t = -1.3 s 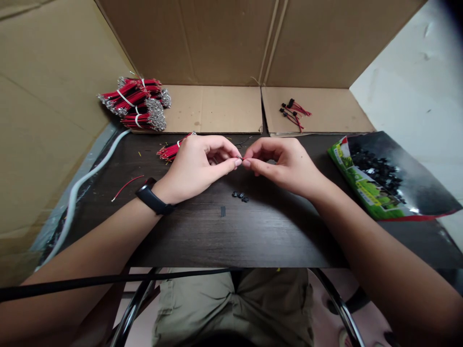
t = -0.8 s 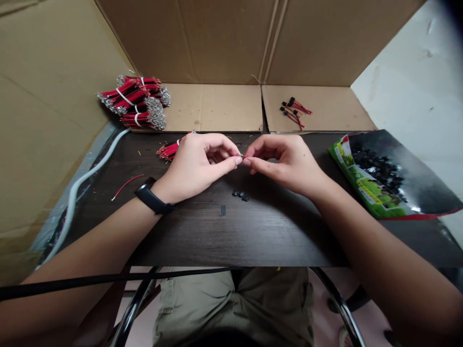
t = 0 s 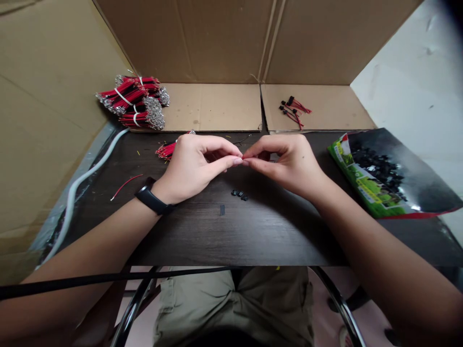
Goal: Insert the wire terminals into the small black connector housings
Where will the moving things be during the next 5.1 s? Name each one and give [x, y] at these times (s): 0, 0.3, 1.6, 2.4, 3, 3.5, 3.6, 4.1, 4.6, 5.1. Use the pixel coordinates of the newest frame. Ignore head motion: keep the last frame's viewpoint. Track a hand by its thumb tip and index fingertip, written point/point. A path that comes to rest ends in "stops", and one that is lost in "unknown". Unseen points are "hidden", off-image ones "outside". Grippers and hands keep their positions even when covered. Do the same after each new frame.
red and black wire pair: [242, 159] [243, 155] [253, 147] [242, 164] [242, 166] [241, 165] [241, 166] [242, 155] [242, 156] [241, 151]
small black connector housing: hidden hidden [224, 168] [234, 161] [236, 164] [236, 164] [237, 166] [238, 154] [238, 156] [237, 150]
left hand: [240, 160]/[244, 160] [242, 156]/[244, 157] [226, 165]/[233, 158] [240, 166]/[237, 157] [244, 171]/[238, 162] [241, 171]/[240, 162] [243, 170]/[240, 162] [242, 158]/[238, 154] [242, 160]/[238, 158] [240, 153]/[236, 150]
right hand: [241, 161]/[243, 164] [242, 159]/[243, 162] [248, 146]/[255, 153] [240, 168]/[248, 170] [239, 171]/[246, 172] [237, 169]/[246, 171] [238, 168]/[245, 172] [238, 152]/[248, 159] [241, 156]/[247, 162] [239, 149]/[247, 157]

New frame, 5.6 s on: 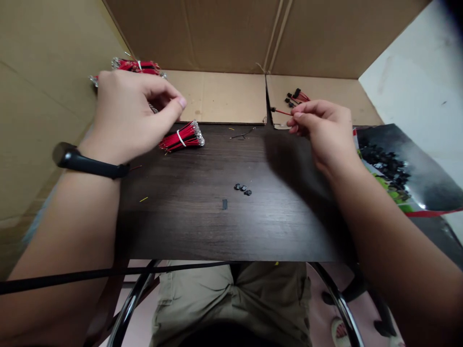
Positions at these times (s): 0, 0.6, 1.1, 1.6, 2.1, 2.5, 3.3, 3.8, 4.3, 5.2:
small tied bundle of red and black wires: [182, 138] [183, 136] [213, 143] [222, 146] [224, 145] [224, 146] [184, 130] [178, 132] stops
red and black wire pair: [285, 114] [290, 114] [298, 108] [298, 108] [298, 108] [298, 108] hidden hidden hidden hidden
small black connector housing: [273, 109] [281, 106] [290, 103] [290, 103] [290, 103] [290, 103] hidden hidden hidden hidden
left hand: [188, 101]/[184, 110] [194, 149]/[191, 129] [226, 157]/[223, 147] [233, 158]/[230, 148] [232, 156]/[230, 147] [231, 157]/[232, 146] [199, 138]/[186, 132] [246, 156]/[247, 161] [260, 155]/[253, 161] [249, 155]/[250, 160]
right hand: [291, 116]/[292, 112] [289, 118]/[287, 112] [241, 157]/[240, 150] [249, 151]/[245, 154] [249, 150]/[248, 156] [254, 149]/[257, 152] [258, 148]/[260, 151] [249, 155]/[253, 158] [246, 148]/[251, 151] [242, 148]/[246, 149]

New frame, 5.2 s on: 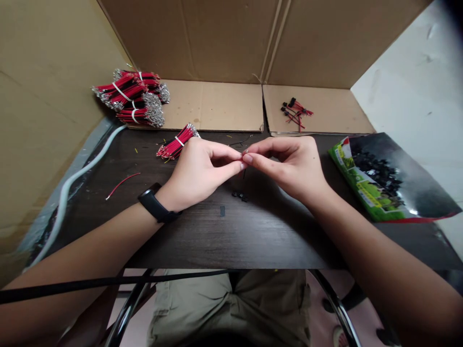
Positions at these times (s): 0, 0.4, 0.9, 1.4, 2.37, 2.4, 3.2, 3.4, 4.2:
left hand: [246, 164]/[248, 168] [244, 163]/[248, 169] [246, 162]/[249, 167] [246, 162]/[248, 167] [247, 162]/[250, 164] [247, 162]/[250, 164] [247, 163]/[249, 166] [245, 163]/[249, 168] [245, 160]/[246, 159]

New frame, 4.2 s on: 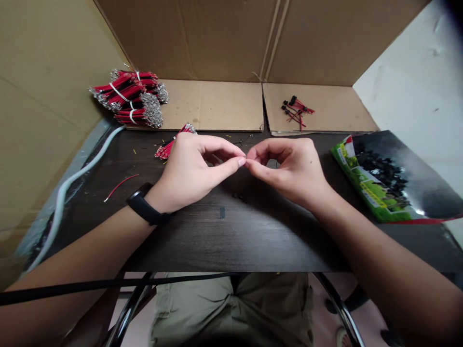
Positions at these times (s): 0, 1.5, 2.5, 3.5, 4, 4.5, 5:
red and black wire pair: [246, 158] [250, 149] [255, 156] [251, 159] [251, 160] [248, 153] [248, 154]
small black connector housing: [234, 195] [234, 195] [244, 179] [240, 159] [240, 158] [239, 152] [240, 153]
left hand: [245, 161]/[246, 159] [241, 161]/[242, 161] [243, 179]/[247, 176] [245, 167]/[243, 153] [243, 167]/[242, 156] [244, 161]/[238, 152] [245, 161]/[239, 153]
right hand: [243, 165]/[246, 167] [245, 147]/[250, 155] [252, 157]/[255, 165] [244, 161]/[250, 166] [238, 162]/[247, 167] [239, 152]/[250, 161] [238, 156]/[248, 162]

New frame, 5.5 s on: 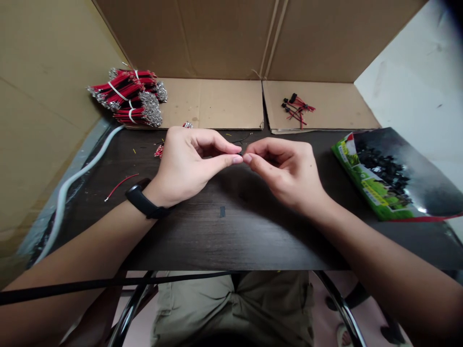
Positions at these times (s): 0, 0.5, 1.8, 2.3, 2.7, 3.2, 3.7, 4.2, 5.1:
small tied bundle of red and black wires: [161, 149] [161, 149] [161, 149] [161, 149] [181, 140] [212, 151] [214, 153] stops
red and black wire pair: [245, 156] [248, 149] [254, 143] [298, 115] stops
small black connector housing: [239, 154] [241, 148] [243, 140] [287, 110] stops
left hand: [247, 157]/[240, 154] [240, 152]/[241, 145] [238, 145]/[238, 134] [187, 119]/[186, 118] [193, 150]/[181, 131] [219, 163]/[220, 150] [223, 166]/[222, 153] [219, 165]/[222, 152] [222, 163]/[227, 147]
right hand: [237, 159]/[245, 165] [244, 149]/[248, 154] [252, 142]/[259, 147] [301, 118]/[296, 116] [296, 122]/[296, 103] [241, 154]/[237, 154] [241, 156]/[236, 161] [244, 154]/[244, 157] [239, 154]/[239, 158]

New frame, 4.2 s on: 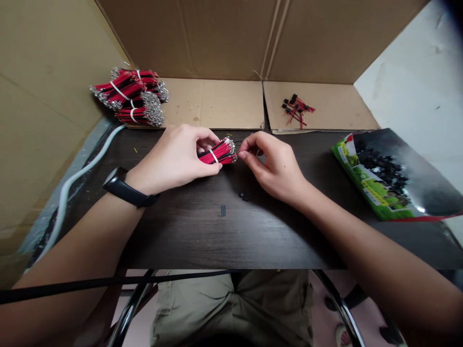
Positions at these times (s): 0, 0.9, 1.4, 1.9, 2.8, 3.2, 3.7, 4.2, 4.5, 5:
small tied bundle of red and black wires: [216, 153] [219, 151] [222, 150] [182, 134] [160, 142] stops
short red wire: hidden [240, 150] [244, 147] [241, 139] [240, 150] [247, 143] [240, 161] [238, 170] [240, 165] [242, 165]
short black wire: hidden hidden hidden [237, 142] [240, 151] [245, 145] [237, 166] [238, 165] [237, 165] [233, 165]
left hand: [219, 164]/[223, 152] [223, 163]/[228, 147] [227, 160]/[231, 146] [201, 146]/[193, 130] [236, 154]/[241, 154] [244, 149]/[245, 159] [239, 145]/[240, 146] [245, 156]/[243, 154] [242, 153]/[239, 150] [244, 154]/[239, 151]
right hand: [244, 153]/[244, 157] [239, 154]/[240, 158] [241, 152]/[245, 156] [243, 148]/[243, 139] [247, 150]/[246, 152] [240, 154]/[246, 141] [235, 165]/[242, 156] [232, 172]/[238, 162] [234, 169]/[239, 161] [233, 164]/[236, 159]

